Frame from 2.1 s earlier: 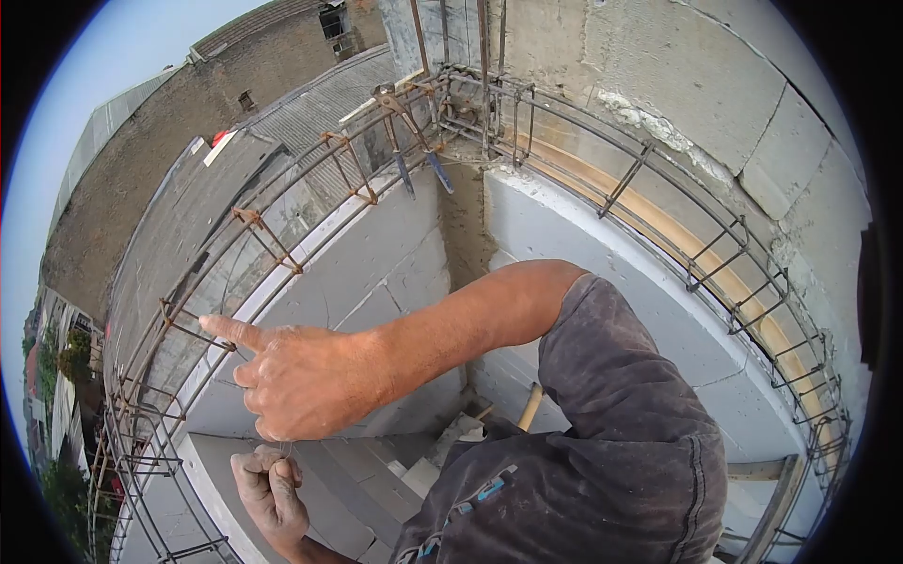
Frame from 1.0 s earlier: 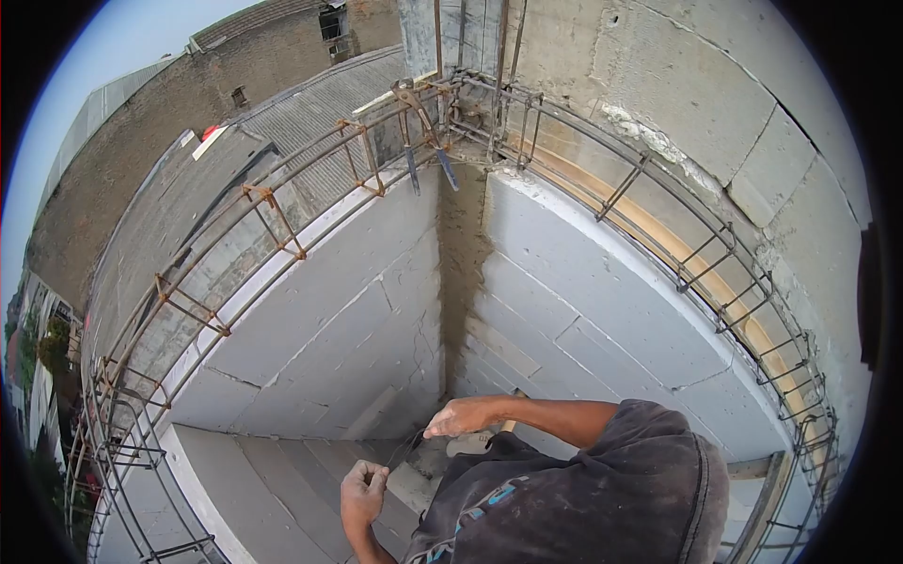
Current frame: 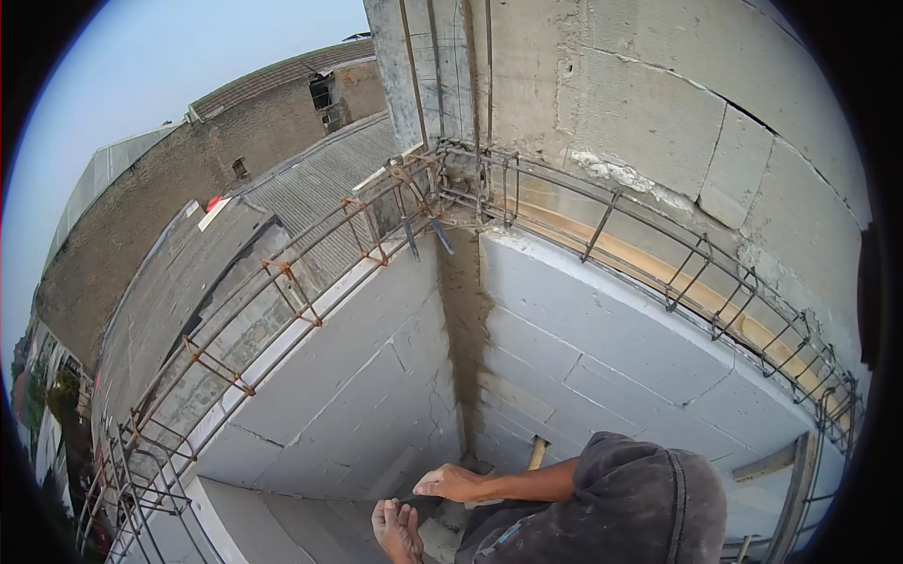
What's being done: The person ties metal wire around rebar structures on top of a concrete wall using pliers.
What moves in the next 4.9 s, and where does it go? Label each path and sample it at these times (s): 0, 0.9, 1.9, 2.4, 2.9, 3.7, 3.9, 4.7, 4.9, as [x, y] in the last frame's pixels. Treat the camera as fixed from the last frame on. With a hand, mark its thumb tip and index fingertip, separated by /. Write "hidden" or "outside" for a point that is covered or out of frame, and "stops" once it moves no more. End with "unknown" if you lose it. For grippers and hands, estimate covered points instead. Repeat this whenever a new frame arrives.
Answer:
thin metal tie wire: [413, 496] [341, 494] [225, 493] [214, 490] [214, 485] [213, 476] [210, 477] stops
left hand: [384, 502]/[383, 499] [304, 506]/[320, 497] [176, 496]/[163, 488] [172, 485]/[171, 484] stops
right hand: [420, 489]/[418, 490] [349, 489]/[349, 498] [232, 491]/[228, 492] [224, 487]/[219, 489] [226, 481]/[222, 485] [220, 468]/[216, 473] [220, 468]/[211, 471] [217, 476]/[216, 477] [210, 474]/[209, 476]

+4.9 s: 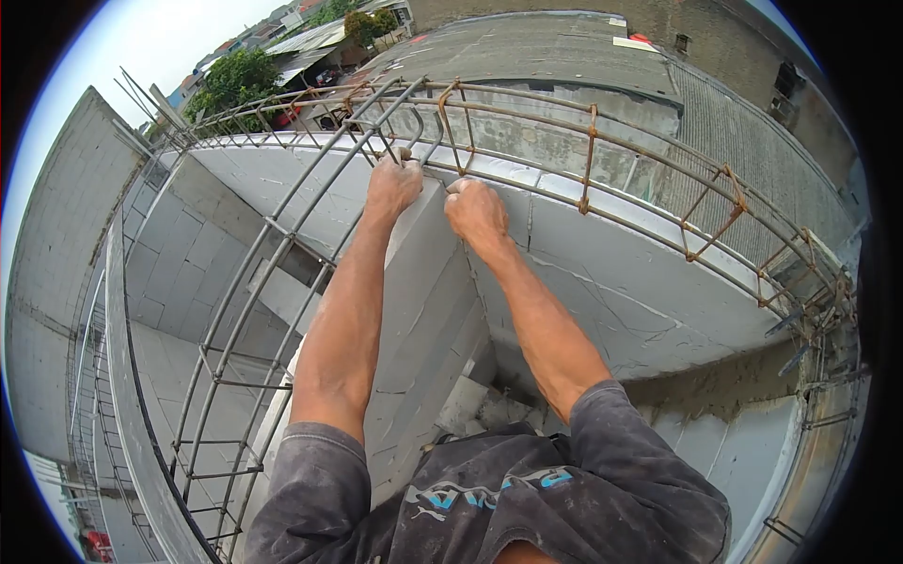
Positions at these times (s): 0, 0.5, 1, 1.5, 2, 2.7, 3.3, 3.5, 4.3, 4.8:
thin metal tie wire: [446, 192] [438, 181] [434, 178] [426, 169] [422, 168] [435, 219] [433, 185] [428, 172] [432, 249] [441, 253]
left hand: [410, 166]/[408, 157] [425, 179]/[421, 159] [428, 176]/[422, 156] [422, 166]/[418, 151] [423, 165]/[421, 160] [421, 162]/[420, 156] [418, 162]/[423, 155] [418, 163]/[428, 156] [414, 171]/[422, 156] [414, 169]/[421, 156]
right hand: [457, 198]/[453, 196] [442, 187]/[442, 180] [437, 181]/[438, 175] [427, 159]/[437, 146] [425, 156]/[430, 158] [432, 174]/[432, 180] [437, 185]/[443, 178] [437, 175]/[440, 173] [441, 172]/[436, 164] [441, 184]/[442, 182]

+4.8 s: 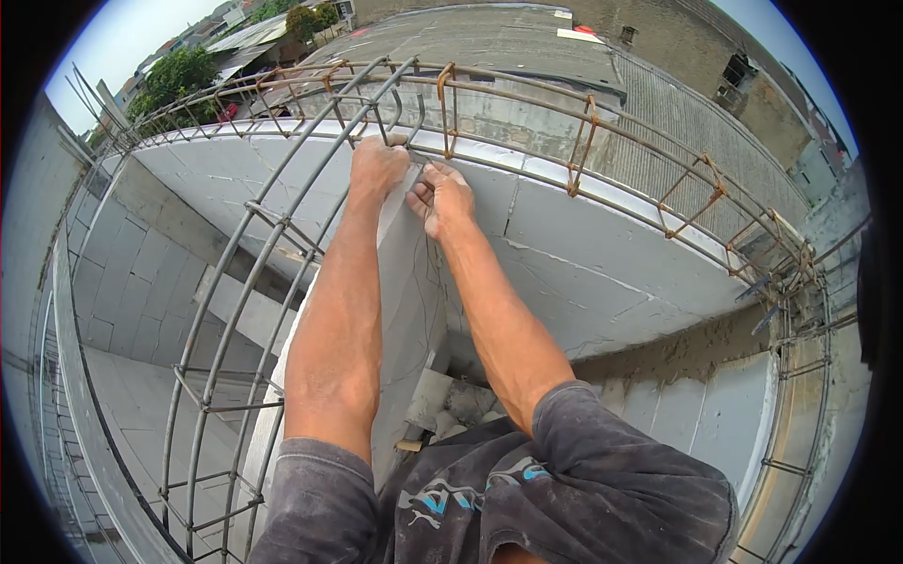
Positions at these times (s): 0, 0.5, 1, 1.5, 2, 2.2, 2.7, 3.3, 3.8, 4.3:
blue-handled metal pliers: [779, 290] [779, 290] [795, 269] [825, 239] [498, 237] [476, 208] [467, 201] [459, 195] [446, 195] [446, 196]
thin metal tie wire: [425, 240] [417, 232] [437, 251] [438, 270] [428, 251] [430, 255] [430, 264] [431, 264] hidden hidden
left hand: [396, 153]/[401, 139] [394, 147]/[399, 139] [396, 148]/[398, 140] [397, 154]/[406, 140] [402, 150]/[404, 149] [399, 135]/[403, 159] [409, 154]/[404, 149] [404, 153]/[406, 154] [395, 177]/[368, 160] [398, 209]/[372, 193]
right hand: [426, 168]/[425, 166] [772, 256]/[780, 254] [806, 259]/[806, 269] [850, 230]/[834, 220] [491, 248]/[479, 231] [466, 223]/[458, 205] [458, 208]/[446, 192] [445, 195]/[459, 196] [436, 212]/[460, 198] [434, 210]/[453, 206]

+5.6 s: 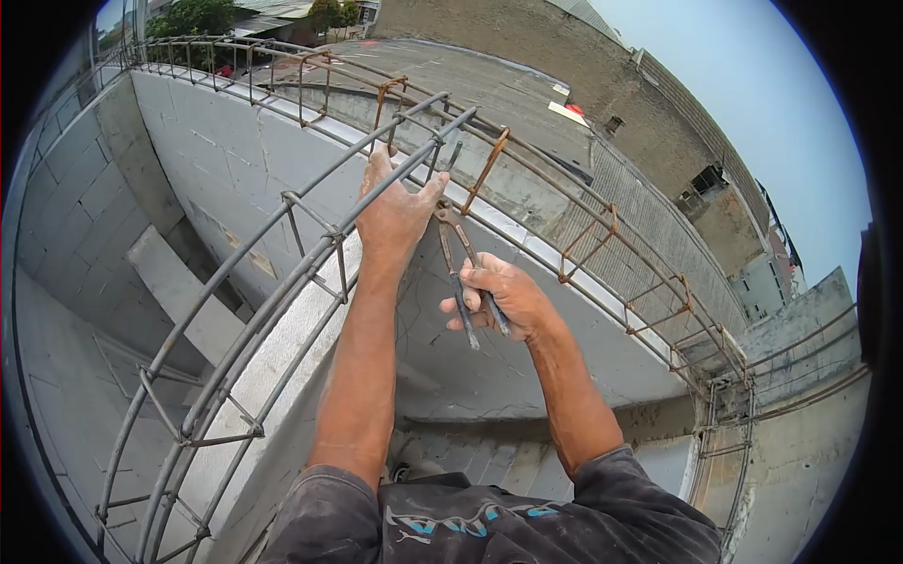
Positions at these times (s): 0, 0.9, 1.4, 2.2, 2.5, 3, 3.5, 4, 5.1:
blue-handled metal pliers: [464, 268] [508, 71] [485, 8] outside [484, 21] [523, 275] [478, 281] [474, 268] [465, 270]
thin metal tie wire: hidden hidden hidden hidden hidden [421, 300] [421, 300] [421, 300] [414, 196]
left hand: [443, 178]/[388, 151] [421, 193]/[376, 147] [417, 192]/[384, 154] [423, 194]/[381, 153] [423, 196]/[380, 153] [402, 186]/[378, 151] [442, 190]/[432, 170] [432, 190]/[431, 184] [440, 193]/[424, 177]
right hand: [467, 270]/[465, 274] [545, 75]/[536, 61] [515, 13]/[503, 4] [500, 6]/outside [521, 40]/[515, 31] [531, 319]/[525, 292] [481, 314]/[469, 292] [473, 298]/[462, 276] [462, 292]/[457, 284]

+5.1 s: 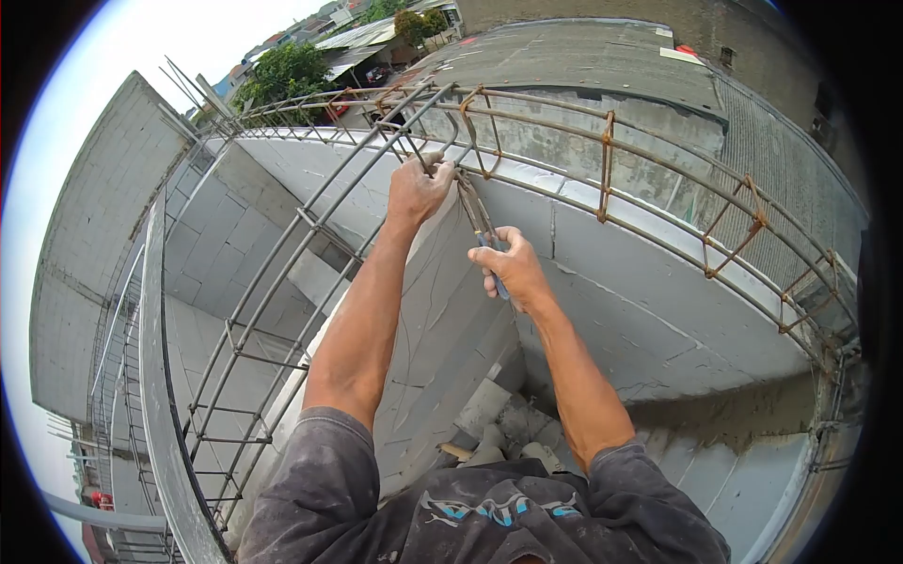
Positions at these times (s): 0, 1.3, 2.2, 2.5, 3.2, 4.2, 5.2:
thin metal tie wire: [454, 175] [443, 286] [441, 302] [442, 294] [446, 287] [479, 287] [462, 305]
left hand: [445, 167]/[437, 158] [438, 171]/[453, 161] [437, 172]/[452, 163] [438, 174]/[453, 163] [449, 201]/[429, 183] [458, 219]/[472, 240] [469, 276]/[467, 302]
right hand: [473, 248]/[485, 244] [466, 239]/[471, 265] [473, 246]/[446, 257] [481, 248]/[472, 264] [469, 265]/[488, 253] [499, 249]/[513, 248] [495, 237]/[488, 262]

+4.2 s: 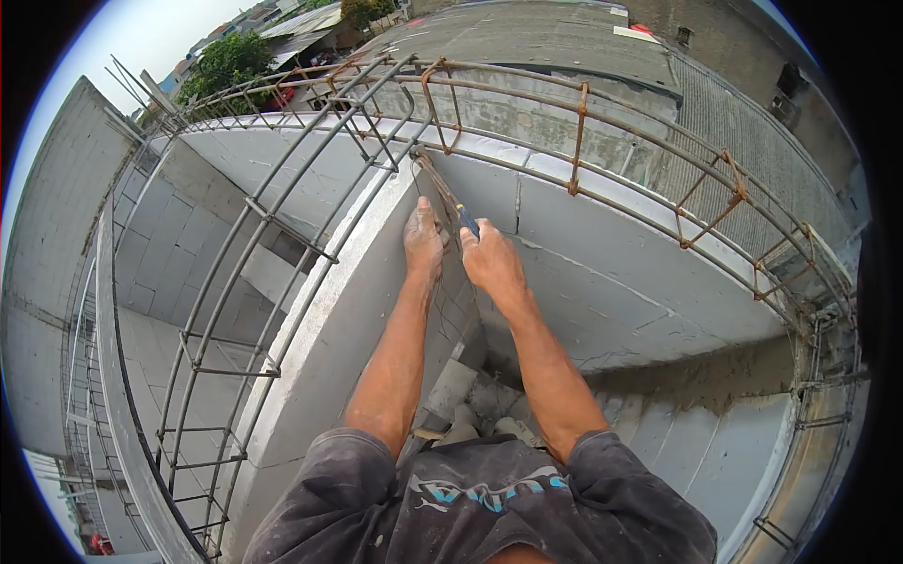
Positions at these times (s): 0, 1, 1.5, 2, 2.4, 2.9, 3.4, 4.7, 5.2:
thin metal tie wire: [442, 268] [427, 288] [453, 275] [461, 297] [470, 304] [494, 322] [476, 311] [473, 304] hidden
left hand: [418, 198]/[433, 220] [433, 258]/[432, 285] [435, 204]/[433, 215] [439, 205]/[439, 225] [452, 201]/[438, 210] [444, 172]/[453, 188] [444, 175]/[448, 196] [450, 181]/[451, 200] [441, 178]/[435, 196]
right hand: [465, 227]/[477, 225] [459, 215]/[451, 241] [451, 215]/[458, 228] [443, 214]/[444, 235] [439, 258]/[446, 250] [449, 240]/[446, 254] [437, 240]/[443, 251] [436, 244]/[447, 247] [425, 247]/[437, 241]

